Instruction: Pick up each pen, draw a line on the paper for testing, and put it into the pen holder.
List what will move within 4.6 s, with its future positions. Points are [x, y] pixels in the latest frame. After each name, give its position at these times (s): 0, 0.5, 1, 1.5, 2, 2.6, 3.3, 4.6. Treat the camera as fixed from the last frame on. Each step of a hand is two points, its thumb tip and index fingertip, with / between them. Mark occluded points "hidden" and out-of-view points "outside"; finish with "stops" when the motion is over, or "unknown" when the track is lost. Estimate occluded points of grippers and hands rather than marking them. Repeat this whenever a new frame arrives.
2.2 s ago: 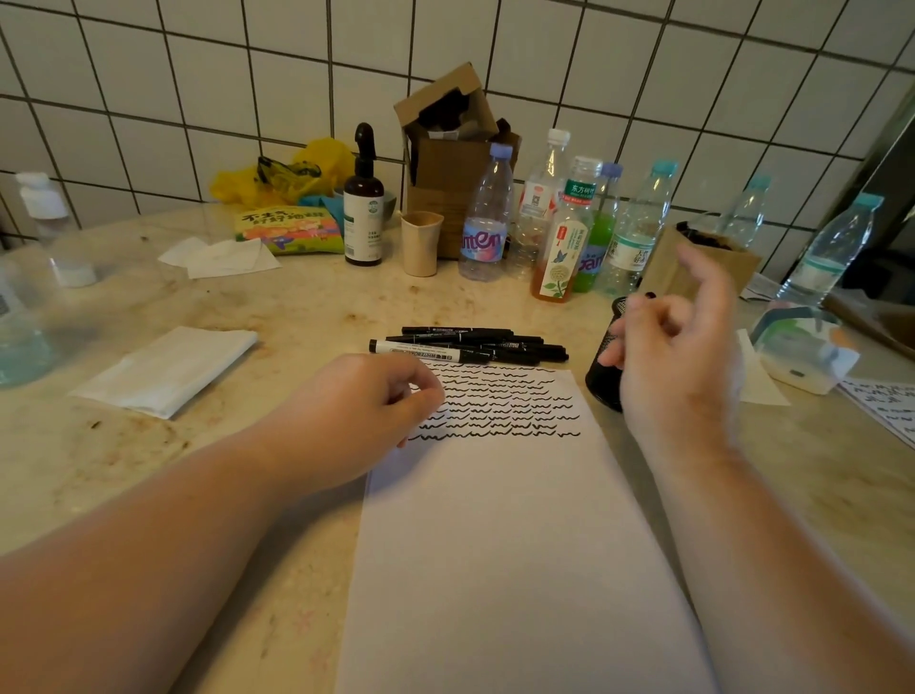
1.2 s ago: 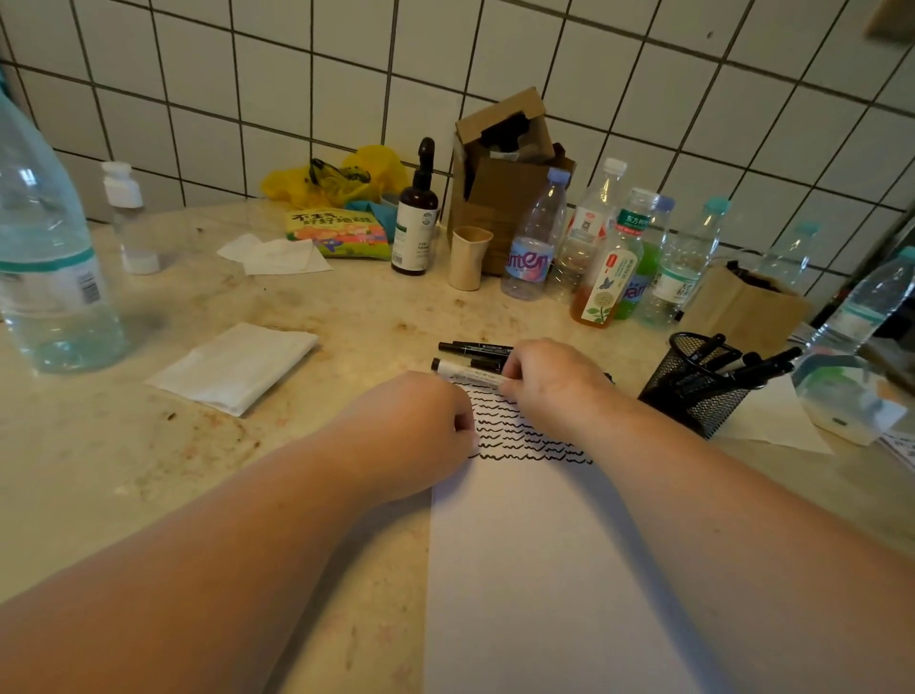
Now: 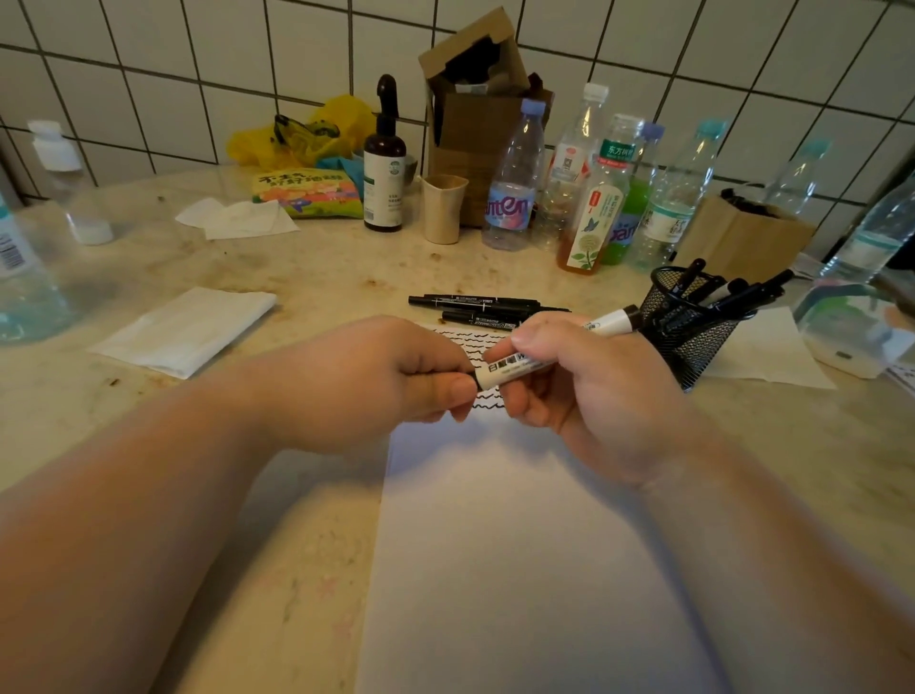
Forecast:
white marker with black cap: [543, 352] [585, 329] [493, 380] [480, 389] [505, 380] [527, 345] [528, 344] [690, 283]
left hand: [478, 382]/[464, 415] [450, 362]/[434, 386] [425, 335]/[419, 364] [429, 343]/[419, 373] [432, 347]/[425, 373] [444, 358]/[452, 346] [461, 349]/[469, 369] [434, 358]/[450, 366]
right hand: [510, 336]/[487, 360] [569, 301]/[548, 336] [455, 380]/[452, 393] [444, 386]/[442, 397] [475, 374]/[475, 393] [525, 324]/[500, 335] [525, 322]/[515, 343] [521, 341]/[514, 339]

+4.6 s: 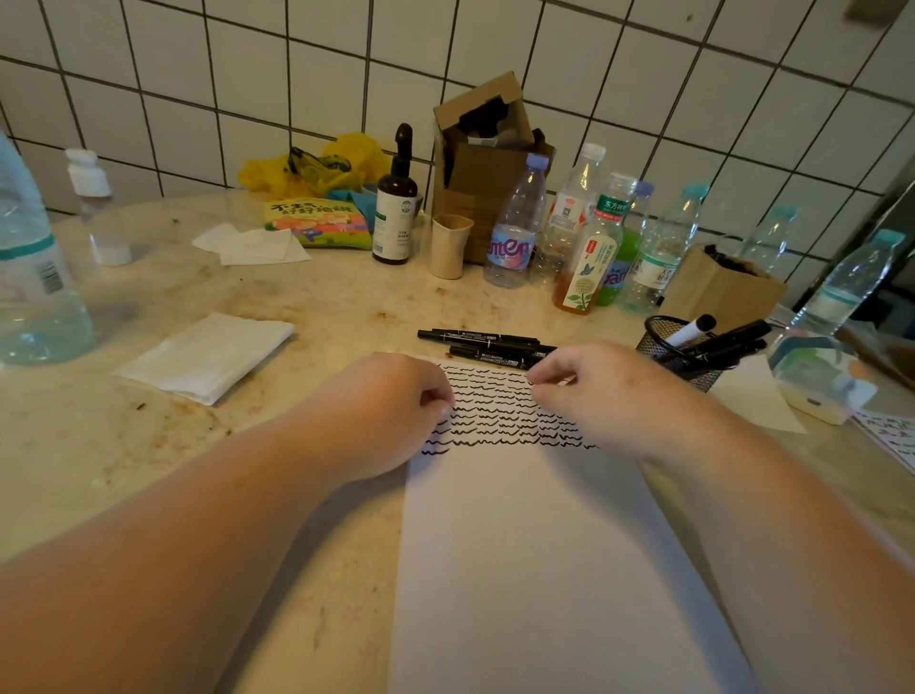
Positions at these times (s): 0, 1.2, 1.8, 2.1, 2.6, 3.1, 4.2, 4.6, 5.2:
black twin-tip marker pen: [505, 359] [564, 393] [580, 409] [547, 423] [536, 426] [558, 420] [545, 398] [648, 339] hidden
left hand: [447, 393]/[461, 401] [494, 389]/[489, 397] [456, 335]/[458, 380] [461, 361]/[456, 372] [461, 395]/[453, 403] [463, 395]/[452, 407] [480, 405]/[472, 432] [478, 394]/[471, 393] [466, 397]/[467, 404]
right hand: [530, 381]/[521, 378] [513, 403]/[504, 400] [574, 379]/[554, 404] [516, 409]/[505, 429] [499, 416]/[494, 432] [529, 413]/[525, 431] [542, 392]/[535, 398] [633, 332]/[617, 330] [690, 323]/[739, 294]

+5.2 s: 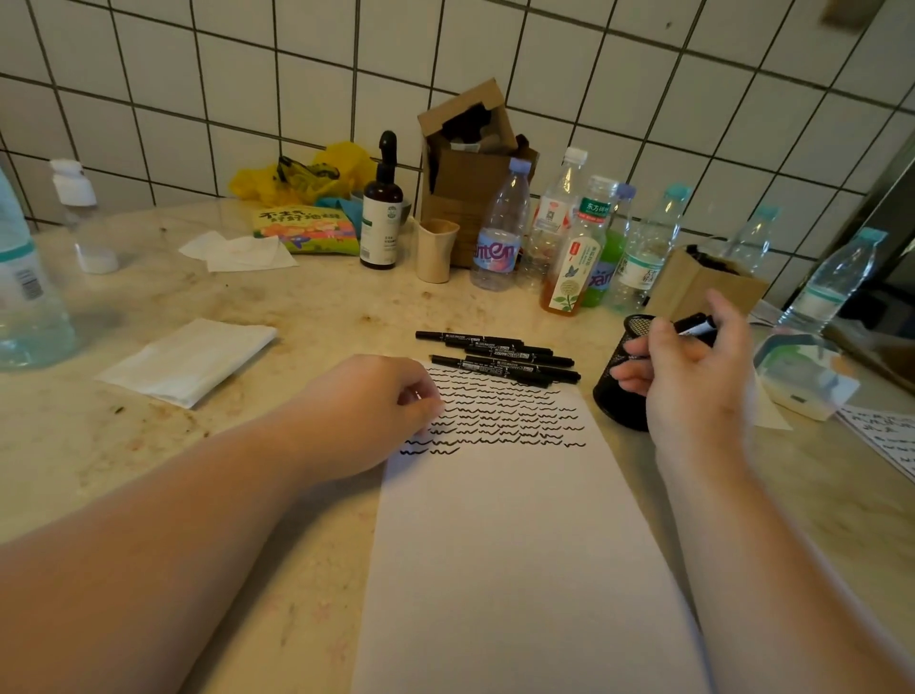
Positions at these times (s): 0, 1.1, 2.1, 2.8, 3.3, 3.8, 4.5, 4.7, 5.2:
black twin-tip marker pen: [493, 371] [483, 369] [561, 402] [609, 407] [550, 425] [541, 430] [577, 401] [568, 395] [526, 415]
left hand: [443, 397]/[445, 404] [434, 398]/[440, 409] [488, 422]/[493, 418] [456, 413]/[430, 445] [447, 407]/[451, 404] [449, 407]/[453, 403] [447, 401]/[454, 397] [446, 399]/[458, 399] [460, 418]/[447, 441]
right hand: [664, 320]/[712, 290] [509, 374]/[507, 359] [537, 377]/[504, 399] [574, 402]/[562, 402] [518, 411]/[508, 428] [508, 417]/[503, 437] [548, 380]/[545, 392] [566, 371]/[536, 382] [525, 411]/[516, 412]

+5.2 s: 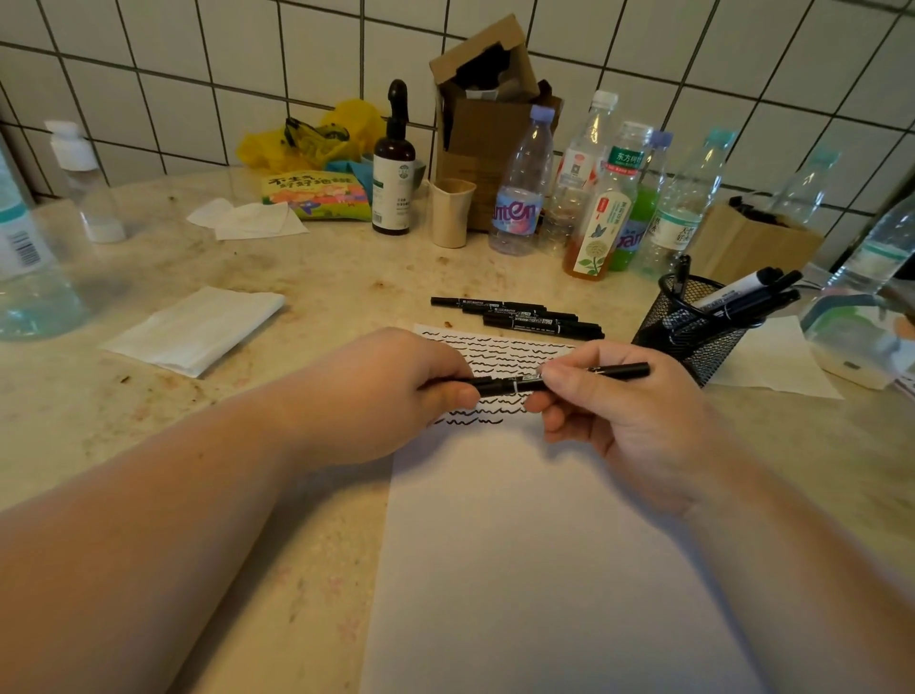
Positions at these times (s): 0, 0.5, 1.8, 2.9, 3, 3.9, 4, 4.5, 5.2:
black twin-tip marker pen: [550, 381] [569, 364] hidden hidden hidden hidden hidden hidden hidden
black twin-tip marker pen: [543, 326] [543, 326] [543, 326] [572, 356] [575, 354] [603, 384] [597, 387] [597, 387] [602, 361]
left hand: [477, 386]/[464, 410] [491, 371]/[489, 384] [469, 377]/[466, 393] [503, 383]/[503, 380] [507, 387]/[515, 377] [464, 354]/[475, 349] [468, 361]/[474, 357] [467, 366]/[470, 363] [475, 375]/[482, 365]
right hand: [549, 378]/[539, 378] [577, 338]/[559, 351] [572, 344]/[557, 342] [547, 359]/[540, 355] [548, 356]/[532, 352] [563, 381]/[557, 396] [558, 382]/[551, 398] [559, 384]/[553, 400] [590, 333]/[568, 351]

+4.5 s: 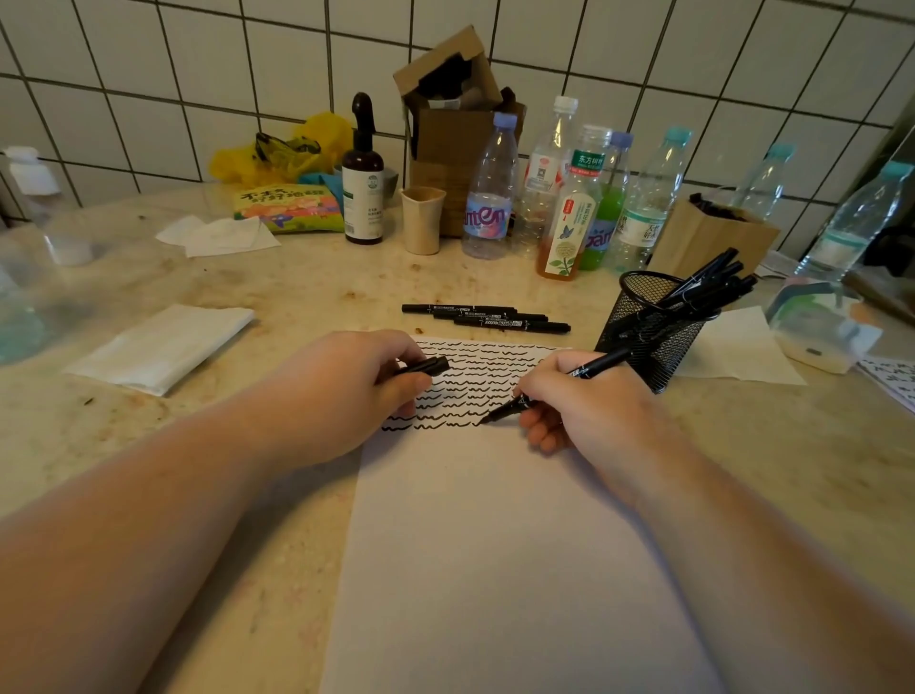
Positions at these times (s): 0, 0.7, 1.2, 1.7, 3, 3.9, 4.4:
black twin-tip marker pen: [560, 385] [560, 360] [517, 376] [557, 335] hidden hidden hidden
black twin-tip marker pen: [513, 323] [513, 323] [513, 323] [513, 323] [510, 322] [544, 383] [614, 371]
left hand: [432, 371]/[436, 368] [439, 379]/[447, 370] [445, 387]/[438, 406] [451, 374]/[457, 357] [442, 373]/[449, 373] [482, 402]/[499, 394] [445, 366]/[436, 415]
right hand: [523, 384]/[517, 400] [547, 334]/[525, 351] [511, 370]/[503, 372] [557, 317]/[538, 326] [541, 335]/[539, 311] [510, 374]/[485, 377] [592, 349]/[563, 364]

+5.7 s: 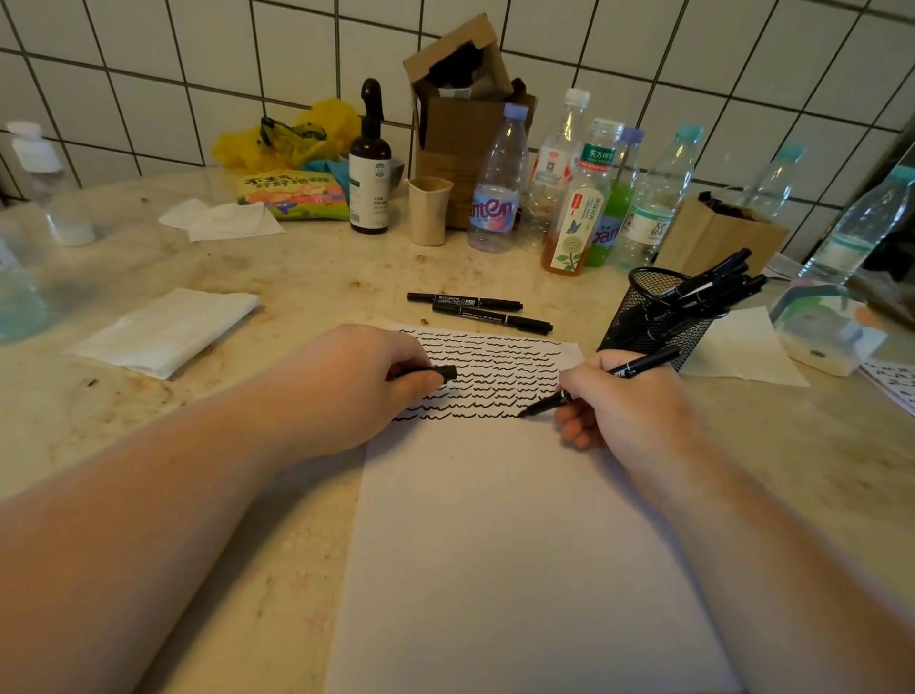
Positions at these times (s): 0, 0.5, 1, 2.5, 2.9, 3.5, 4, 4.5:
black twin-tip marker pen: [599, 382] [583, 360] [532, 376] hidden hidden hidden hidden hidden
black twin-tip marker pen: [492, 316] [492, 316] [492, 316] [492, 316] [488, 318] [569, 365] [575, 384] [616, 373]
left hand: [442, 369]/[436, 377] [449, 369]/[455, 369] [457, 379]/[456, 387] [436, 365]/[443, 360] [446, 364]/[452, 361] [469, 387]/[466, 384] [473, 410]/[470, 436] [432, 366]/[435, 377]
right hand: [567, 379]/[565, 395] [579, 336]/[549, 351] [534, 375]/[520, 369] [530, 293]/[522, 292] [521, 323]/[510, 309] [532, 380]/[539, 374] [561, 370]/[534, 392] [576, 373]/[568, 386]

